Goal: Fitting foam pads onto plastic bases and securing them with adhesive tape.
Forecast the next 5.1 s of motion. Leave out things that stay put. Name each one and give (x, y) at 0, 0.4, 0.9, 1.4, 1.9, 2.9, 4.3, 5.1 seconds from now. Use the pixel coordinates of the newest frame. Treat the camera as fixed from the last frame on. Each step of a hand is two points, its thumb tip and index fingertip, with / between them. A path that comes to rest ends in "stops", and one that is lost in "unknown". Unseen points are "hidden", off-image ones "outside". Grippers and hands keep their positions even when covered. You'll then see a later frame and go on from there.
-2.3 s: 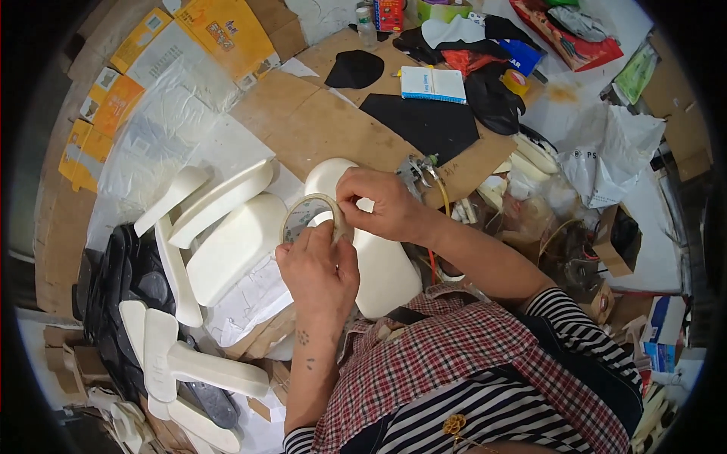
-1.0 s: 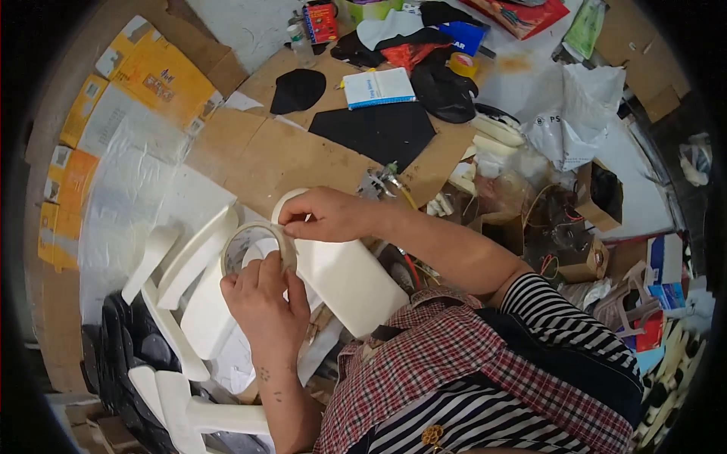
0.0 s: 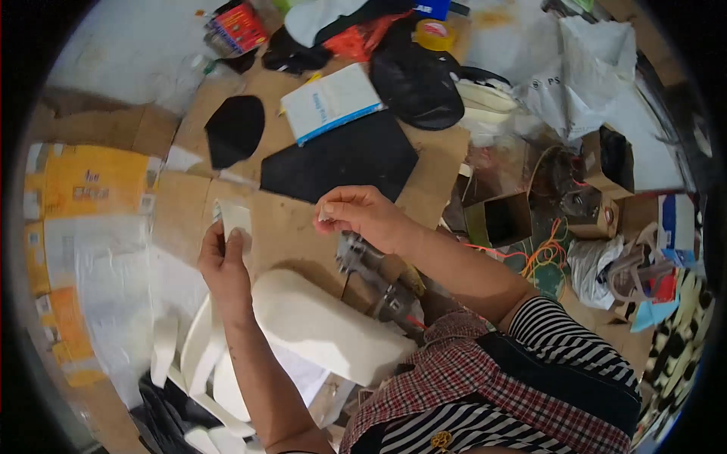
roll of whitish adhesive tape: (233, 225) (313, 46) (305, 60) stops
white foam pad with black plastic base: (329, 327) (329, 327) (329, 327) (329, 327) (325, 338) outside outside (331, 424)
small piece of adhesive tape: (325, 216) (419, 166) (371, 158) hidden hidden outside hidden (299, 438)
left hand: (234, 234)/(230, 222) (321, 62)/(324, 45) (382, 167)/(375, 156) (285, 330)/(270, 332) (315, 361)/(310, 354) outside outside outside
right hand: (327, 209)/(318, 216) (423, 160)/(417, 170) (377, 155)/(377, 168) (346, 245)/(335, 248) (337, 281)/(326, 279) outside outside/(296, 452) (298, 438)/(283, 435)

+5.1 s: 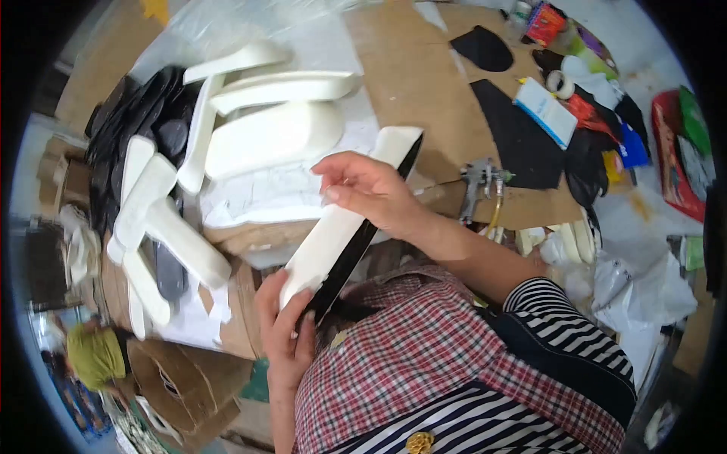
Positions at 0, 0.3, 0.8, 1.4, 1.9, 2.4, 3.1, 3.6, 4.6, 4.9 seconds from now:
white foam pad with black plastic base: (348, 232) (361, 225) (394, 232) (371, 224) (365, 232) (340, 216) (331, 236) (334, 235) (330, 228) (329, 225)
small piece of adhesive tape: (329, 196) (375, 161) (346, 264) (319, 254) (313, 249) (302, 237) (289, 221) (286, 232) (274, 236) (273, 228)
left hand: (311, 315)/(312, 294) (323, 316)/(262, 267) (350, 317)/(329, 260) (305, 264)/(306, 258) (302, 296)/(304, 265) (220, 230)/(247, 240) (262, 252)/(260, 221) (263, 256)/(266, 226) (261, 233)/(243, 184) (261, 225)/(239, 183)
right hand: (332, 194)/(318, 176) (374, 165)/(361, 155) (360, 265)/(368, 252) (348, 263)/(339, 252) (330, 250)/(324, 244) (333, 229)/(331, 224) (308, 211)/(300, 205) (308, 229)/(302, 223) (283, 227)/(267, 184) (288, 215)/(269, 172)

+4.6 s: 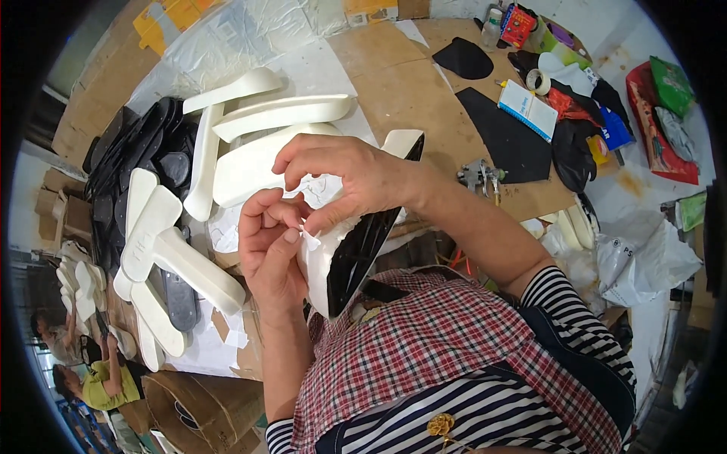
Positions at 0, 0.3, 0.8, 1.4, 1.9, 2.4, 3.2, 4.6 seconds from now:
small piece of adhesive tape: (308, 236) (307, 229) (300, 211) (327, 249) (318, 257) (318, 256) (307, 262) (310, 277)
left hand: (297, 233)/(276, 190) (296, 227)/(272, 190) (285, 221)/(254, 193) (288, 271)/(261, 225) (290, 266)/(265, 226) (309, 258)/(284, 232) (300, 269)/(286, 239) (281, 286)/(287, 263)
right hand: (314, 228)/(298, 190) (318, 217)/(300, 179) (316, 210)/(309, 195) (338, 239)/(328, 237) (328, 251)/(319, 247) (327, 252)/(319, 248) (321, 257)/(306, 246) (332, 271)/(316, 260)

